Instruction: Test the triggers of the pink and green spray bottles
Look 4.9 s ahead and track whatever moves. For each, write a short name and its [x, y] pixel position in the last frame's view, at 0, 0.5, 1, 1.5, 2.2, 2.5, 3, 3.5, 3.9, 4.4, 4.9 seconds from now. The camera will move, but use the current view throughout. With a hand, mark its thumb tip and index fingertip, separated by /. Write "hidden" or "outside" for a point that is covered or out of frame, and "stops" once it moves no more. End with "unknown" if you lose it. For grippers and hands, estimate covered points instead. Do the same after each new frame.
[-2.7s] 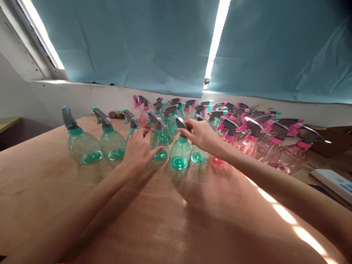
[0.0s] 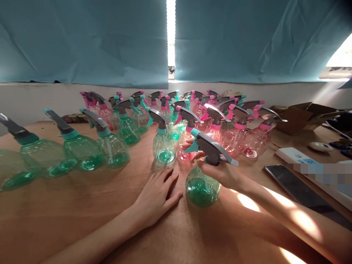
right hand: [196, 162]/[181, 147] [195, 163]/[180, 144] [196, 163]/[180, 144] [198, 164]/[180, 149] [198, 166]/[179, 144] [197, 167]/[179, 144] [194, 164]/[179, 147] [193, 164]/[180, 142] [194, 165]/[180, 146] [198, 168]/[191, 159] [194, 164]/[181, 145]

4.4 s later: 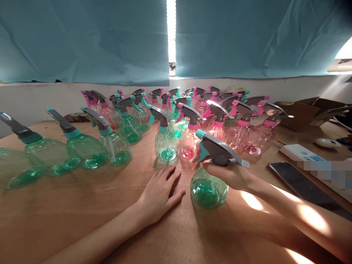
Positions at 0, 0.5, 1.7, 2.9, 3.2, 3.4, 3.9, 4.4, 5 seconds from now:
right hand: [201, 165]/[194, 157] [196, 161]/[183, 143] [197, 161]/[180, 146] [203, 165]/[190, 157] [204, 165]/[191, 155] [201, 165]/[182, 142] [198, 163]/[185, 136] [196, 163]/[184, 141] [198, 162]/[184, 142]

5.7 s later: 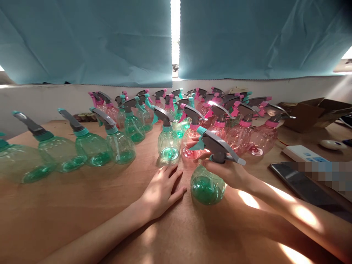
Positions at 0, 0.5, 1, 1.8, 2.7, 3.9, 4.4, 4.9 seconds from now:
green spray bottle: [210, 175] [214, 175] [211, 172] [156, 171] [144, 152] [145, 140] stops
pale green spray bottle: [168, 141] [168, 141] [168, 141] [168, 141] [168, 141] [168, 141] [167, 142] [185, 177]
left hand: [185, 186]/[184, 171] [185, 187]/[184, 171] [186, 187]/[183, 171] [164, 193]/[154, 164] [134, 179]/[131, 165] [139, 181]/[139, 171] [144, 182]/[144, 172] unknown
right hand: [202, 161]/[188, 144] [207, 161]/[196, 153] [199, 156]/[190, 143] [134, 164]/[141, 148] [136, 147]/[145, 142] [165, 141]/[172, 136] [162, 144]/[172, 131] [183, 191]/[184, 162]

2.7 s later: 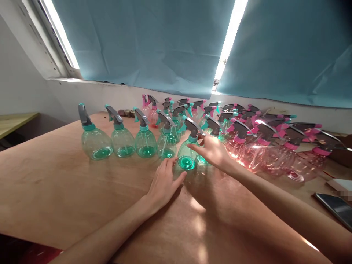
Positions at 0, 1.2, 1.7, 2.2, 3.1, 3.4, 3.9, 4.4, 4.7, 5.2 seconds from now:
green spray bottle: [189, 150] [188, 140] stops
pale green spray bottle: [208, 139] [208, 139] [210, 145] [242, 179] [277, 185] [282, 180] [271, 173] stops
left hand: [183, 172]/[179, 159] [187, 175]/[185, 166] [193, 176]/[191, 168] unknown
right hand: [189, 145]/[193, 142] [216, 144]/[219, 141] [206, 147]/[214, 137] [242, 190]/[238, 166] [275, 173]/[265, 157] [268, 168]/[266, 159] [256, 161]/[246, 152] [255, 163]/[244, 143] stops

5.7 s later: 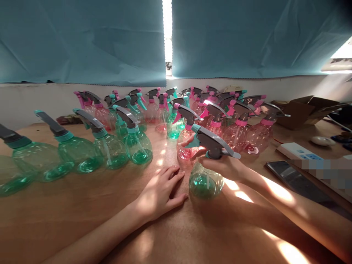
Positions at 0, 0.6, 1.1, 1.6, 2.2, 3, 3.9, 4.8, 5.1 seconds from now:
right hand: [198, 160]/[188, 148] [199, 159]/[184, 143] [199, 159]/[183, 135] [198, 159]/[186, 129] [199, 158]/[184, 137] [202, 161]/[189, 150] [197, 158]/[187, 151] [198, 159]/[187, 142] [199, 157]/[186, 142]

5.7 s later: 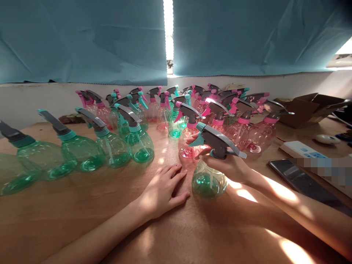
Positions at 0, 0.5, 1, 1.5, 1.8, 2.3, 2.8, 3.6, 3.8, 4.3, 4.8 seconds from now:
right hand: [202, 157]/[189, 138] [205, 159]/[190, 143] [205, 159]/[195, 153] [201, 157]/[186, 141] [203, 158]/[186, 138] [203, 157]/[187, 137] [203, 157]/[188, 137] [203, 159]/[190, 149] [204, 159]/[192, 149] [202, 159]/[187, 138] [202, 156]/[193, 136]

